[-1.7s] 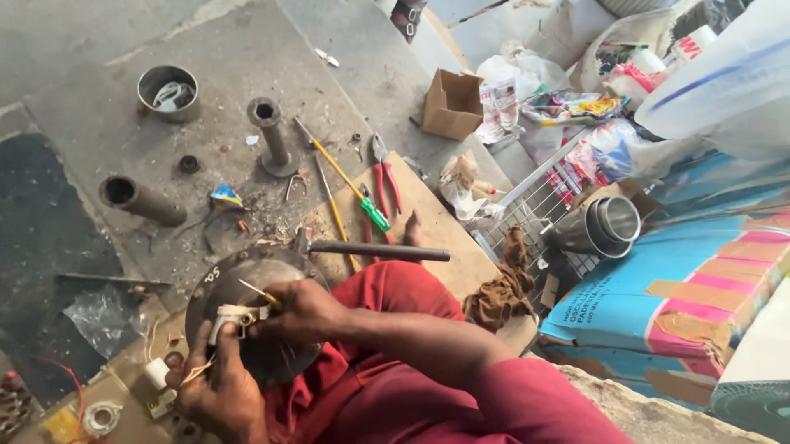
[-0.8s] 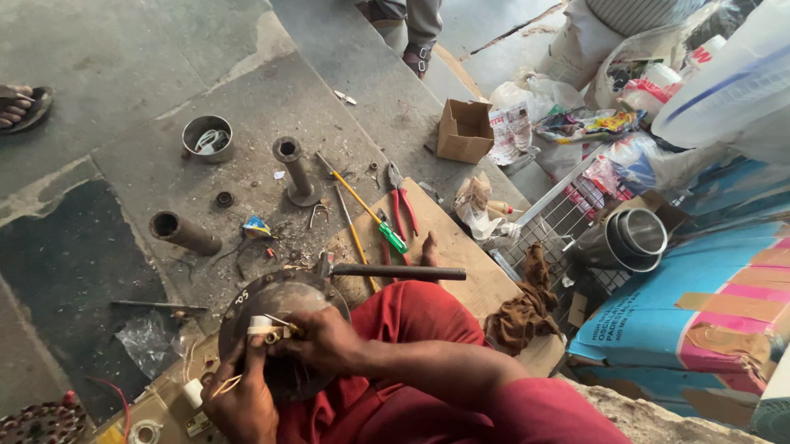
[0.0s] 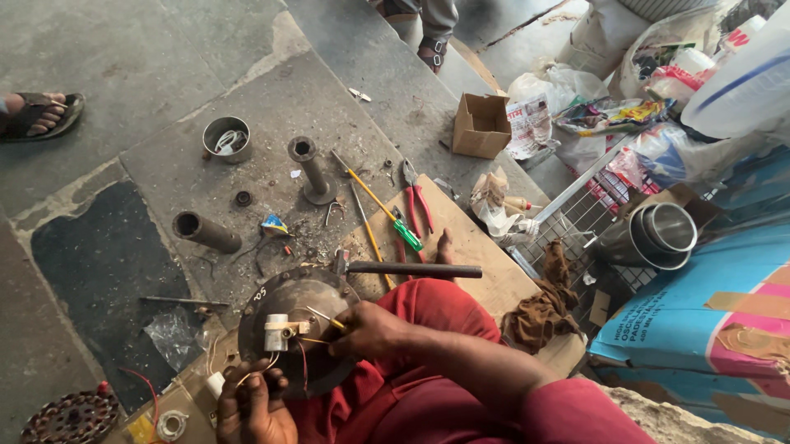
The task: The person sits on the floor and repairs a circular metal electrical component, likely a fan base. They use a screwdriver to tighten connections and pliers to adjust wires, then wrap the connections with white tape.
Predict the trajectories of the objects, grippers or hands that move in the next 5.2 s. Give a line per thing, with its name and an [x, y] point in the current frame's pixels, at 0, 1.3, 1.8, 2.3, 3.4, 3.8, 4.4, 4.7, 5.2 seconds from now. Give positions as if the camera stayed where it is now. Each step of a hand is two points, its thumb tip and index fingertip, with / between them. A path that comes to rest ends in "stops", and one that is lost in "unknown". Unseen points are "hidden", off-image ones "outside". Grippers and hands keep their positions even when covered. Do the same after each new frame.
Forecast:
small yellow screwdriver: [336, 323] [348, 316] [381, 247] [356, 242] stops
large red-handled pliers: [400, 243] [400, 243] [400, 243] [400, 243] [389, 227] [391, 211] [404, 252] [399, 273] [381, 305]
white capacitor with wires: [276, 332] [272, 349] [265, 337] [264, 333] [270, 347] [264, 341] [255, 340] [262, 339] [264, 345]
left hand: [255, 381]/[250, 369] [318, 347]/[315, 344] [299, 350]/[294, 342] [298, 342]/[298, 330] [314, 352]/[310, 342] [301, 336]/[305, 326] [298, 324]/[297, 313] [308, 311]/[305, 304] [313, 306]/[309, 301]
right hand: [332, 350]/[328, 343] [342, 339]/[341, 340] [383, 265]/[379, 253] [388, 240]/[402, 230] [396, 242]/[397, 235] [399, 228]/[387, 219] [399, 290]/[400, 295] [411, 326]/[400, 314] [402, 363]/[397, 351]

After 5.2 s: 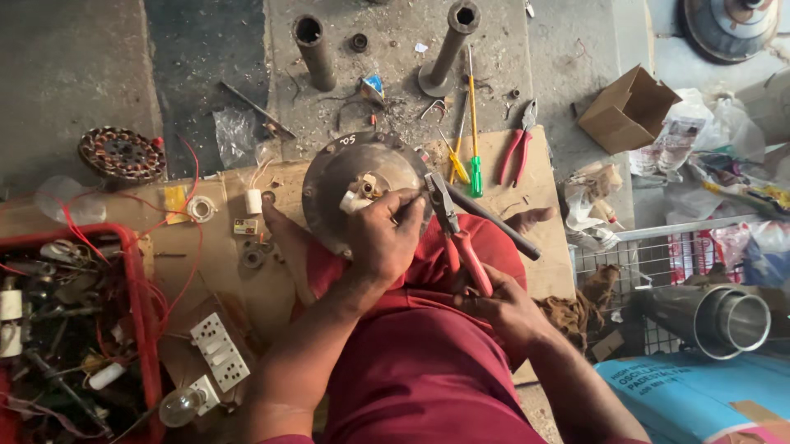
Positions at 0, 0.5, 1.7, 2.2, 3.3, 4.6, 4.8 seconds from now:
large red-handled pliers: [456, 237] [488, 222] [453, 237] [449, 240] [488, 218] [469, 288] [469, 288]
left hand: [420, 200]/[417, 191] [418, 199]/[415, 193] [422, 207]/[423, 208] [422, 211]/[423, 211] [396, 214]/[405, 227] [385, 217]/[385, 210] [395, 214]/[392, 210]
right hand: [458, 302]/[457, 289] [490, 278]/[501, 228] [458, 304]/[455, 290] [456, 301]/[453, 285] [501, 290]/[484, 260] [418, 206]/[420, 196] [420, 221]/[417, 207]

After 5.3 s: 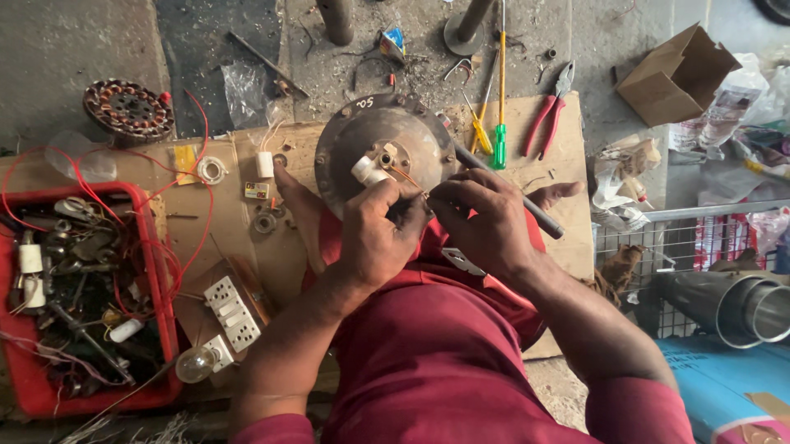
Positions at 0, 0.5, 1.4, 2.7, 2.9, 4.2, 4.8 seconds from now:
white capacitor with wires: [369, 173] [371, 175] [379, 162] [361, 168] [357, 164] [368, 162] [365, 155]
left hand: [422, 199]/[415, 196] [429, 206]/[421, 204] [421, 196]/[415, 189] [399, 204]/[412, 195] [398, 205]/[407, 194] [392, 198]/[401, 189] [388, 197]/[400, 184]
right hand: [436, 205]/[437, 193] [440, 205]/[436, 198] [446, 200]/[456, 195] [416, 205]/[414, 207] [411, 218]/[404, 213] [414, 219]/[415, 202] [410, 186]/[400, 194]

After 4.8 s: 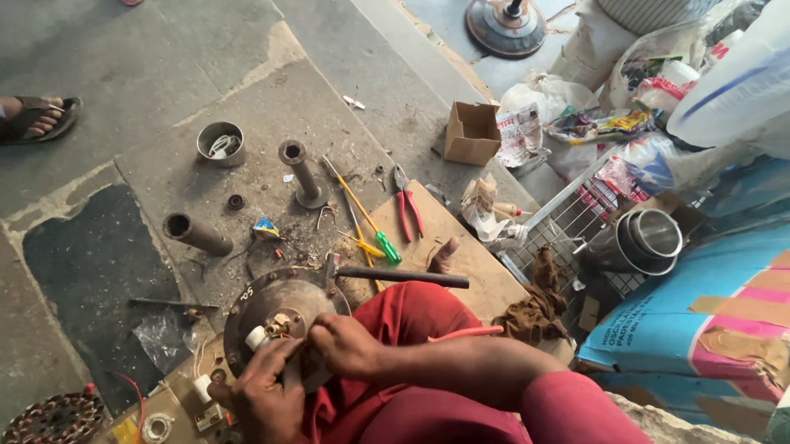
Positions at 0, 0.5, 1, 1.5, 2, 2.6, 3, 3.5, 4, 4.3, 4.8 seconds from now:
right hand: [314, 332]/[312, 343] [311, 330]/[308, 347] [313, 337]/[313, 338] [311, 339]/[312, 330] [308, 331]/[313, 340] [320, 347]/[314, 335] [314, 353]/[316, 344] [309, 348]/[313, 336] [334, 319]/[326, 321] [323, 323]/[312, 328] [318, 328]/[309, 334]

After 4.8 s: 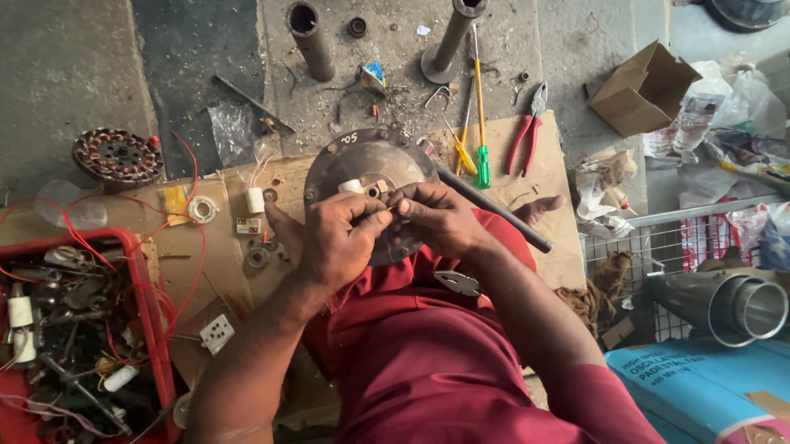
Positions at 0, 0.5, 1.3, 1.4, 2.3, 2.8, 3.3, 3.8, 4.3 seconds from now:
left hand: [386, 214]/[385, 207] [383, 219]/[380, 212] [381, 227]/[381, 216] [380, 232]/[379, 214] [352, 231]/[353, 217] [361, 253]/[365, 249] [365, 254]/[369, 248] [389, 235]/[387, 227] [386, 238]/[387, 230]
right hand: [406, 205]/[393, 204] [402, 213]/[390, 212] [401, 223]/[395, 213] [402, 222]/[399, 214] [418, 225]/[413, 224] [418, 207]/[414, 207] [398, 239]/[396, 228] [406, 241]/[399, 240] [407, 260]/[421, 237]

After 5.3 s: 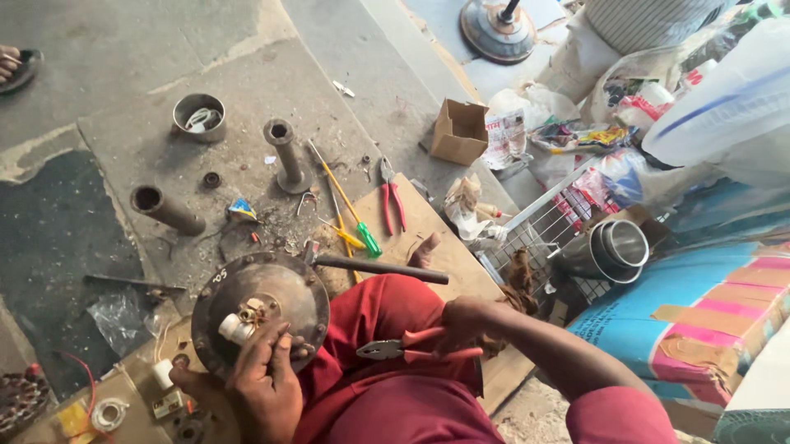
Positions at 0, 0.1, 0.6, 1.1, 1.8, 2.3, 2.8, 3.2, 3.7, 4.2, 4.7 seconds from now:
large red-handled pliers: [413, 348] [413, 347] [410, 310] [352, 319] [339, 323] [328, 333] [327, 344] [373, 272] [411, 317] [441, 311] hidden
white capacitor with wires: [237, 329] [240, 331] [239, 327] [234, 327] [238, 320] [239, 320] [246, 318] [237, 318] [220, 332] [231, 322] [231, 325]
left hand: [285, 334]/[286, 320] [289, 332]/[288, 316] [294, 323]/[292, 311] [288, 323]/[286, 314] [288, 321]/[288, 317] [284, 326]/[289, 339] [277, 332]/[291, 344] [277, 329]/[276, 314] [256, 336]/[251, 327] [250, 341]/[241, 332] [252, 345]/[247, 338]
right hand: [437, 351]/[458, 343] [441, 356]/[449, 350] [451, 345]/[443, 341] [381, 368]/[376, 362] [377, 369]/[362, 361] [371, 363]/[348, 355] [388, 381]/[367, 383] [403, 324]/[386, 317] [450, 334]/[442, 332] [306, 316]/[310, 318] [296, 304]/[293, 297]

